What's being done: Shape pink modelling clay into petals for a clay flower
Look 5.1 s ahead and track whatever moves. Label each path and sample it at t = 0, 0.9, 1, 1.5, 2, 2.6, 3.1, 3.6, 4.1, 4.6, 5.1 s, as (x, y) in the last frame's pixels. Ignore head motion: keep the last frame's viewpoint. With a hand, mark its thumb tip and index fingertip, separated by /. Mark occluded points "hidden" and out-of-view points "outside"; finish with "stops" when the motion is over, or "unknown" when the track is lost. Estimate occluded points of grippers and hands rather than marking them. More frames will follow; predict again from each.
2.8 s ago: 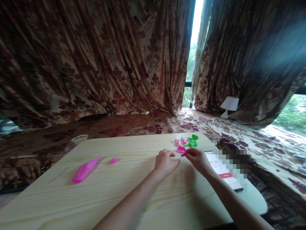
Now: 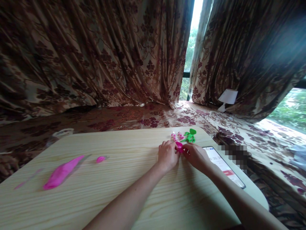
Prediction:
small pink clay lump: (100, 159) (100, 159) (100, 159) (100, 159) (100, 159) (99, 161) (131, 156) (134, 159) (134, 159) (133, 158) (130, 174)
left hand: (179, 151)/(179, 150) (180, 152)/(179, 150) (181, 152)/(179, 150) (175, 144)/(176, 144) (175, 146)/(178, 143) (98, 162)/(100, 161) (128, 154)/(133, 157) (131, 156)/(135, 157) (130, 156)/(134, 159) (130, 156)/(132, 157) (129, 166)/(135, 173)
right hand: (184, 151)/(183, 151) (184, 151)/(182, 150) (187, 149)/(183, 149) (180, 143)/(179, 142) (183, 143)/(180, 143) (145, 158)/(140, 160) (132, 160)/(123, 152) (133, 161)/(129, 160) (132, 160)/(128, 162) (136, 154)/(133, 158) (135, 174)/(129, 174)

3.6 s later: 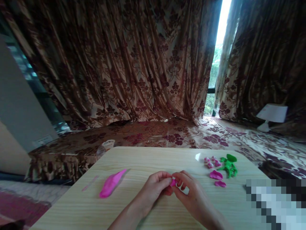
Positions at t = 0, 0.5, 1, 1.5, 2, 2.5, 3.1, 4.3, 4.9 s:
small pink clay lump: (173, 183) (174, 183) (173, 181) (176, 207) outside outside outside outside (123, 204)
left hand: (173, 179)/(175, 181) (173, 179)/(175, 183) (171, 179)/(173, 180) (175, 193)/(180, 202) outside outside outside outside/(176, 229) (129, 197)/(134, 189)
right hand: (174, 185)/(171, 183) (174, 185)/(171, 186) (178, 179)/(174, 182) (182, 204)/(176, 202) outside outside outside outside/(194, 221) outside/(191, 224)

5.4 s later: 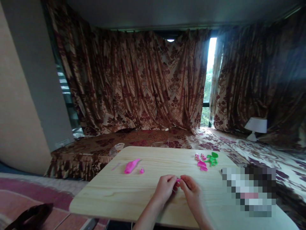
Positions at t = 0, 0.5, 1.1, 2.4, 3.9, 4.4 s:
left hand: (177, 176)/(180, 184) (180, 181)/(180, 181) (178, 178)/(178, 177) (171, 169)/(179, 171) (177, 180)/(178, 178) (178, 181)/(177, 180)
right hand: (181, 180)/(179, 179) (181, 181)/(178, 179) (181, 181)/(178, 178) (178, 179)/(175, 175) (181, 183)/(176, 170) (179, 180)/(178, 180)

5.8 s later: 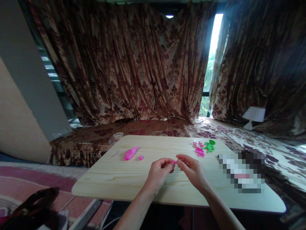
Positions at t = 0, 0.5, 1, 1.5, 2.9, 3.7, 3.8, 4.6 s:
left hand: (175, 163)/(176, 164) (176, 163)/(177, 162) (176, 161)/(176, 164) (177, 163)/(179, 160) (177, 166)/(179, 172) (176, 168)/(177, 176) (175, 166)/(176, 173) (174, 163)/(176, 167)
right hand: (178, 161)/(175, 158) (178, 161)/(176, 162) (180, 160)/(175, 158) (178, 162)/(174, 162) (177, 164)/(176, 167) (177, 165)/(174, 167) (181, 161)/(175, 158) (179, 163)/(178, 165)

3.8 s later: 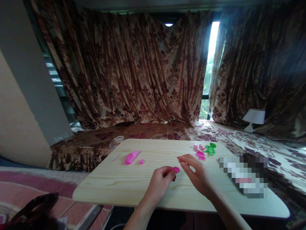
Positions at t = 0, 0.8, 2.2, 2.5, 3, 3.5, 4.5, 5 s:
left hand: (176, 170)/(177, 177) (175, 167)/(177, 171) (177, 171)/(176, 172) (177, 172)/(176, 173) (177, 172)/(177, 173) (176, 170)/(174, 166) (174, 171)/(172, 170) (172, 172)/(171, 171)
right hand: (182, 165)/(176, 161) (180, 167)/(179, 168) (179, 170)/(176, 166) (179, 170)/(175, 172) (178, 172)/(174, 173) (179, 167)/(177, 170) (182, 175)/(174, 168) (183, 175)/(177, 166)

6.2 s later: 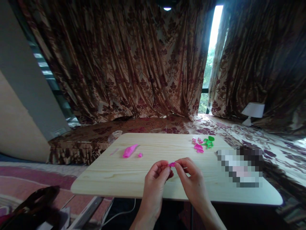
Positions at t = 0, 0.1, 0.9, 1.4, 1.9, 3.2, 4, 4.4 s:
right hand: (177, 164)/(175, 167) (177, 164)/(175, 167) (176, 165)/(174, 169) (177, 169)/(175, 163) (174, 165)/(170, 166) (177, 165)/(167, 157) (184, 162)/(174, 154) (184, 170)/(177, 161)

